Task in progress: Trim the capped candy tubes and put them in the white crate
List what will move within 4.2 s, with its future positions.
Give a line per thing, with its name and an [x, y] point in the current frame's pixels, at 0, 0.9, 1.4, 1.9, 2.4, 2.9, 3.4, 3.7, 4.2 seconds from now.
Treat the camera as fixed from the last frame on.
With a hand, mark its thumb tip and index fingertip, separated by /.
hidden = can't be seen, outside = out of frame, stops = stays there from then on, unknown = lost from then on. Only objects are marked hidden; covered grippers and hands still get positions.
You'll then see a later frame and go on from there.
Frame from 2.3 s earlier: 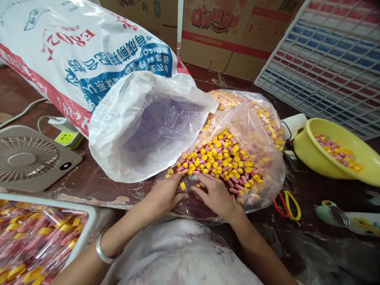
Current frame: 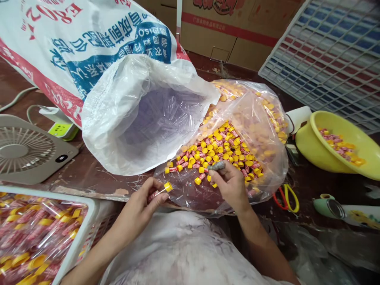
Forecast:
yellow-capped candy tube: [162, 191] [185, 200] [193, 195] [193, 197] [194, 198] [193, 194] [191, 194] [190, 192] [194, 197]
red and yellow scissors: [286, 197] [281, 193] [257, 206] [225, 224] [224, 225] [222, 229] [225, 232] [232, 226] [222, 228]
left hand: [171, 192]/[168, 195] [190, 203]/[190, 203] [199, 198]/[199, 196] [199, 201]/[205, 190] [200, 203]/[206, 195] [201, 196]/[198, 203] [199, 197]/[199, 200] [196, 196]/[198, 191] [201, 202]/[200, 197]
right hand: [205, 175]/[208, 179] [283, 195]/[289, 197] unknown

